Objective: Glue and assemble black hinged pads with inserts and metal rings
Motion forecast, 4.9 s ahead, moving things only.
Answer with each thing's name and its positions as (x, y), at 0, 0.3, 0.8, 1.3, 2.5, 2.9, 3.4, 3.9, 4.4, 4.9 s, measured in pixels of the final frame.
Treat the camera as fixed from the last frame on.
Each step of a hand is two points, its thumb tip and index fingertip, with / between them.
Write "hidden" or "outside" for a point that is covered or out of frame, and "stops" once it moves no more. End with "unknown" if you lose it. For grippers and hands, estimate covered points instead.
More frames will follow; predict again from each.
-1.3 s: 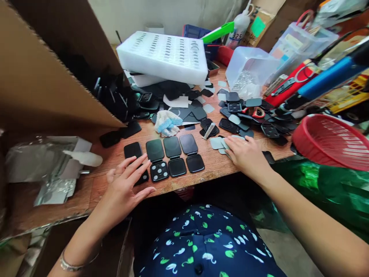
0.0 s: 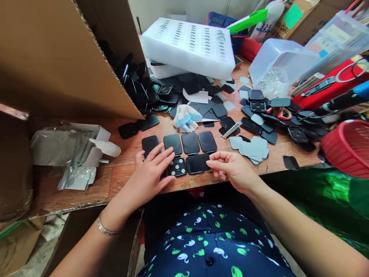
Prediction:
thin black square insert: (197, 163) (176, 166) stops
left hand: (172, 174)/(176, 155) (171, 176)/(172, 155) (171, 176)/(172, 156) (171, 176)/(172, 156) (170, 176)/(172, 156) (170, 177)/(172, 156) (169, 176)/(174, 155) (167, 172)/(174, 158) (160, 175)/(163, 152) (149, 178)/(149, 155)
right hand: (205, 163)/(209, 163) (178, 166)/(185, 165) (178, 166)/(183, 166) (178, 166)/(183, 166) (182, 165)/(184, 163) (202, 156)/(197, 155) (178, 181)/(171, 167) (176, 180)/(170, 167) (250, 156)/(241, 147) (251, 143)/(244, 147)

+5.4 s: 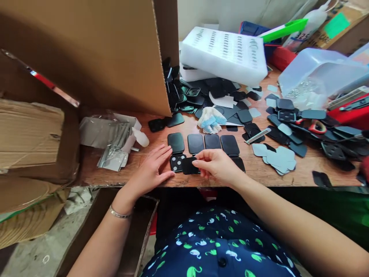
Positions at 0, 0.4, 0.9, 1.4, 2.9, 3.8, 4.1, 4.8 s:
thin black square insert: (190, 165) (177, 163) (177, 163) (177, 163) (183, 162) stops
white and blue cloth: (211, 120) (211, 120) (211, 120) (211, 120) (211, 120) (196, 153) (202, 113) (255, 104)
dark sheet with two rings: hidden hidden hidden hidden hidden (218, 126) (218, 120) (219, 106)
dark ringed sheet with white backing: (232, 117) (232, 117) (232, 117) (232, 117) (232, 117) (222, 137) (222, 134) (223, 124)
left hand: (174, 172)/(175, 150) (174, 172)/(177, 151) (173, 172)/(177, 152) (173, 172)/(176, 152) (182, 169)/(183, 149) (205, 181)/(207, 162) (205, 184)/(207, 163) (222, 110)/(216, 102)
right hand: (191, 163)/(195, 164) (181, 159)/(183, 162) (181, 159)/(183, 161) (182, 159)/(184, 161) (255, 180)/(242, 166) (203, 143)/(195, 141) (202, 109)/(198, 107) (281, 78)/(248, 83)

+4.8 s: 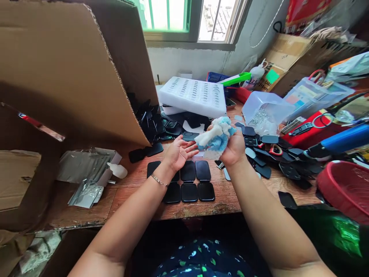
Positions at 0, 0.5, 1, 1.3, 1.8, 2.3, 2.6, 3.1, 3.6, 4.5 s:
white and blue cloth: (215, 136) (228, 191) (194, 194) (193, 181) (188, 171) (165, 155) (194, 172) (201, 165) (211, 201) (172, 206)
dark sheet with two rings: (191, 136) (186, 115) (188, 133) stops
left hand: (190, 142)/(188, 134) (184, 129)/(185, 121) (199, 224)/(202, 211) (173, 191)/(178, 188) (159, 196)/(162, 187) (159, 204)/(162, 190) (192, 195)/(196, 189) (189, 202)/(206, 199) (194, 178)/(205, 172) (181, 172)/(190, 166)
right hand: (224, 120)/(205, 122) (230, 168)/(224, 170) (194, 201)/(191, 187) (198, 188)/(187, 178) (185, 178)/(180, 168) (171, 152)/(159, 150) (202, 178)/(189, 173) (207, 170)/(196, 165) (216, 209)/(196, 202) (173, 213)/(153, 210)

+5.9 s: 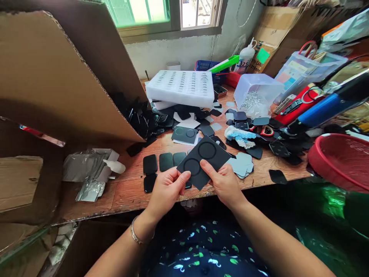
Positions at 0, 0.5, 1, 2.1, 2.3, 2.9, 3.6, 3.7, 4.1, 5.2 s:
dark sheet with two rings: (203, 162) (247, 178) (261, 181) (271, 184) (257, 189) (258, 190) (263, 188) (256, 190) (242, 198) (122, 189)
left hand: (193, 172)/(183, 187) (224, 194)/(225, 207) (241, 231)/(236, 227) (245, 246)/(238, 260) (235, 262)/(235, 254) (206, 201)/(200, 220) (226, 221)/(222, 243) (228, 242)/(230, 244) (226, 209)/(220, 211) (114, 220)/(113, 219)
right hand: (199, 164)/(197, 173) (245, 180)/(242, 192) (260, 181)/(253, 182) (262, 186)/(259, 192) (256, 188)/(254, 196) (254, 191)/(261, 212) (260, 187)/(262, 201) (257, 188)/(256, 199) (243, 199)/(245, 213) (125, 194)/(124, 203)

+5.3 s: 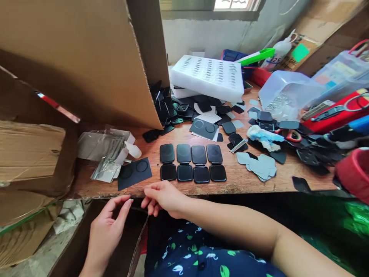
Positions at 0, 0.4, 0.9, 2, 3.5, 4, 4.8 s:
black hinged pad: (168, 163) (168, 163) (168, 163) (168, 160) (185, 216) (198, 212) (214, 240)
black hinged pad: (216, 164) (216, 164) (216, 164) (216, 164) (216, 164) (215, 162) (215, 209)
left hand: (133, 201)/(129, 199) (171, 191)/(173, 181) (201, 196)/(206, 184) (177, 166)/(170, 156) (181, 188)/(198, 197) (199, 194)/(205, 194) (223, 207)/(232, 208)
right hand: (144, 191)/(141, 198) (225, 174)/(217, 166) (228, 182)/(220, 174) (208, 164)/(222, 160) (190, 232)/(183, 218) (212, 174)/(223, 163) (222, 191)/(227, 183)

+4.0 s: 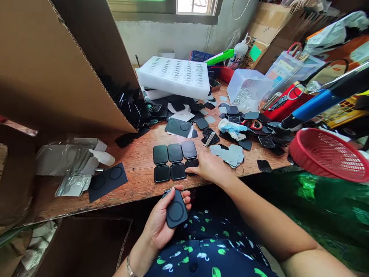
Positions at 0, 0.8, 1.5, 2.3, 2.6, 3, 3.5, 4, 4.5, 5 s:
black hinged pad: (175, 208) (186, 230) (168, 236) (177, 239) (178, 244) (154, 207) (156, 207) (170, 204) (167, 173) (172, 173)
black hinged pad: (161, 164) (161, 164) (161, 164) (161, 164) (161, 164) (161, 164) (168, 162) (166, 186) (167, 164) (170, 162)
black hinged pad: (176, 162) (176, 162) (176, 162) (180, 201) (176, 203) (153, 201) (155, 201) (169, 197) (166, 167) (171, 166)
black hinged pad: (190, 157) (188, 200) (167, 228) (177, 233) (177, 237) (153, 204) (155, 204) (170, 200) (166, 169) (172, 169)
left hand: (175, 190)/(182, 189) (192, 197)/(203, 197) (171, 203)/(179, 197) (159, 193)/(193, 204) (167, 191)/(185, 206) (147, 182)/(157, 181) (141, 179)/(163, 185) (153, 175)/(169, 177) (167, 172)/(159, 159) (168, 176)/(166, 158)
right hand: (188, 168)/(199, 156) (193, 183)/(199, 175) (168, 181)/(165, 173) (180, 178)/(178, 176) (175, 183)/(172, 183) (159, 157)/(158, 155) (161, 144)/(163, 145) (162, 174)/(161, 175) (174, 179)/(171, 164) (178, 177)/(174, 148)

